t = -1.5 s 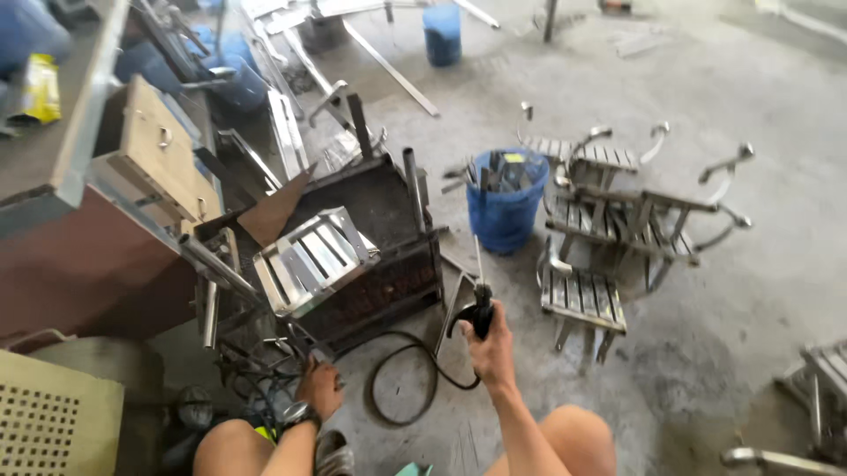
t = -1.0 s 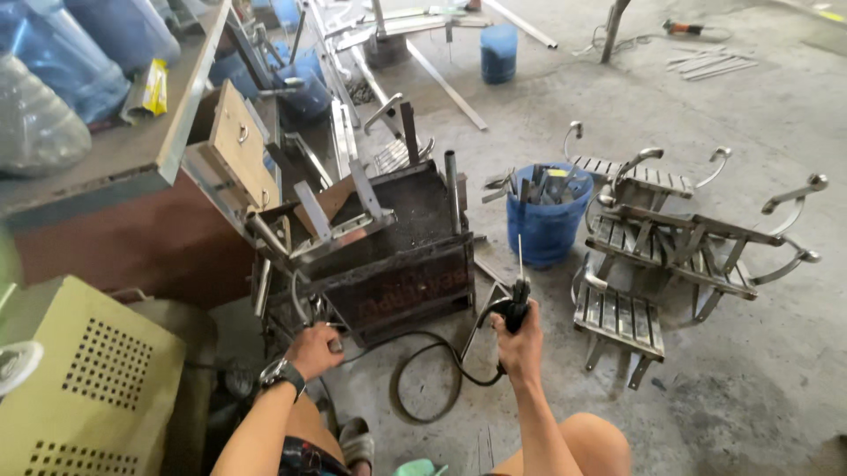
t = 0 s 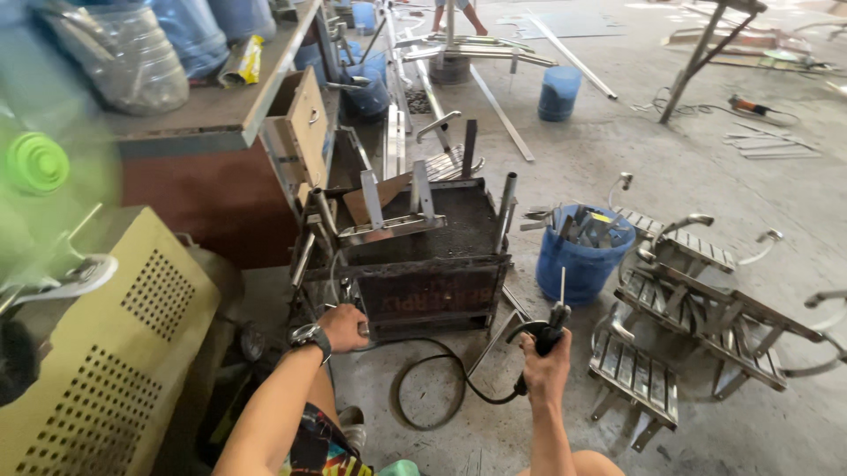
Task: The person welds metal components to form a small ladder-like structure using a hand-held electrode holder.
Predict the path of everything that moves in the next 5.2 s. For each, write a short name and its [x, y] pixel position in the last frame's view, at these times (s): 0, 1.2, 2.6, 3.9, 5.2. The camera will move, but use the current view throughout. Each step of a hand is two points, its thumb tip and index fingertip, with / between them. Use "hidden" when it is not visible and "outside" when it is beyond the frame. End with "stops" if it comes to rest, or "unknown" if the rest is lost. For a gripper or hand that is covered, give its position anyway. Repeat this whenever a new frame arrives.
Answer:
black electrode holder with welding rod: [552, 329] [532, 333] [544, 326] stops
slatted steel rack with curved handle: [390, 227] [399, 255] [407, 249] [399, 251] [384, 239]
left hand: [364, 338]/[356, 336] [389, 360]/[385, 362] [433, 218]/[415, 228] [421, 353]/[413, 345] [365, 358]/[354, 349]

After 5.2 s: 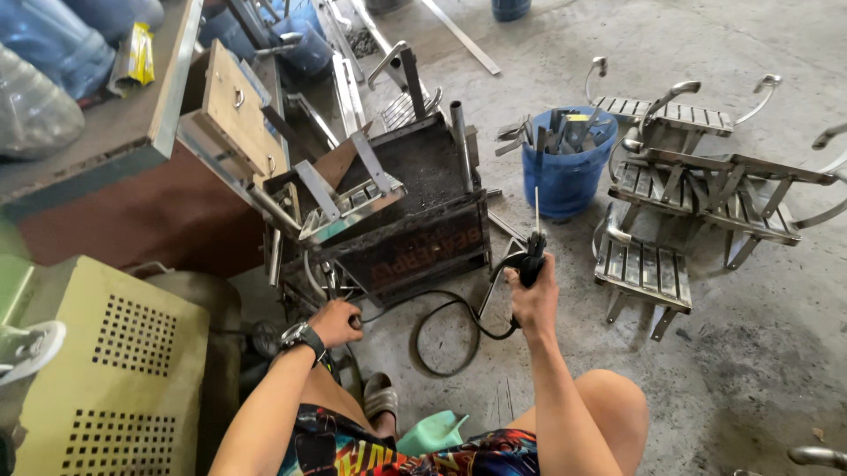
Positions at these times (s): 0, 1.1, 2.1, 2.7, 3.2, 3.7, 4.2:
black electrode holder with welding rod: [532, 259] [527, 277] [460, 356] [474, 352] [446, 337] [412, 312] [403, 305]
slatted steel rack with curved handle: [349, 212] [379, 226] [385, 223] [385, 226] [384, 222] [368, 221] [377, 222]
left hand: [366, 336]/[353, 329] [424, 346]/[413, 338] [428, 330]/[419, 332] [429, 317]/[429, 319] [429, 313]/[429, 318] [424, 323]/[412, 319] [430, 323]/[423, 317]
right hand: [507, 269]/[527, 261] [502, 286]/[521, 279] [429, 367]/[468, 344] [448, 361]/[476, 343] [421, 355]/[452, 321] [392, 333]/[420, 301] [382, 325]/[410, 296]

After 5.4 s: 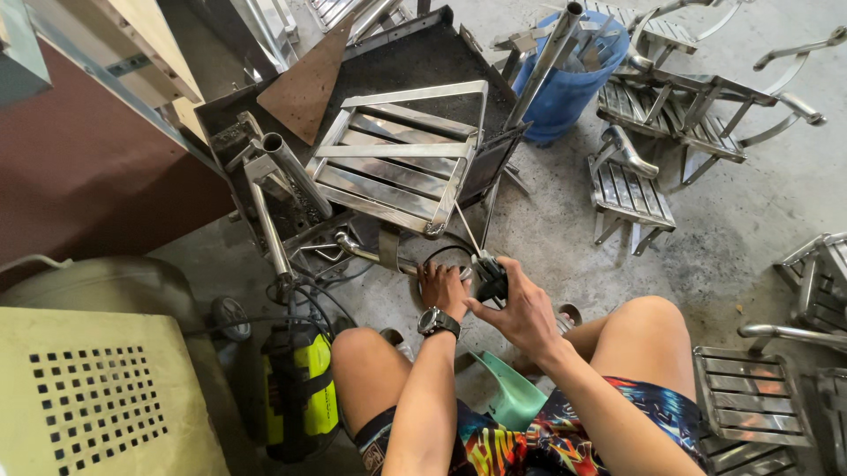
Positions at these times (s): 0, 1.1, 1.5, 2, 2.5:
left hand: [470, 280]/[458, 279] [473, 279]/[461, 279] [481, 287]/[464, 246] [471, 282]/[458, 276] [469, 281]/[458, 274]

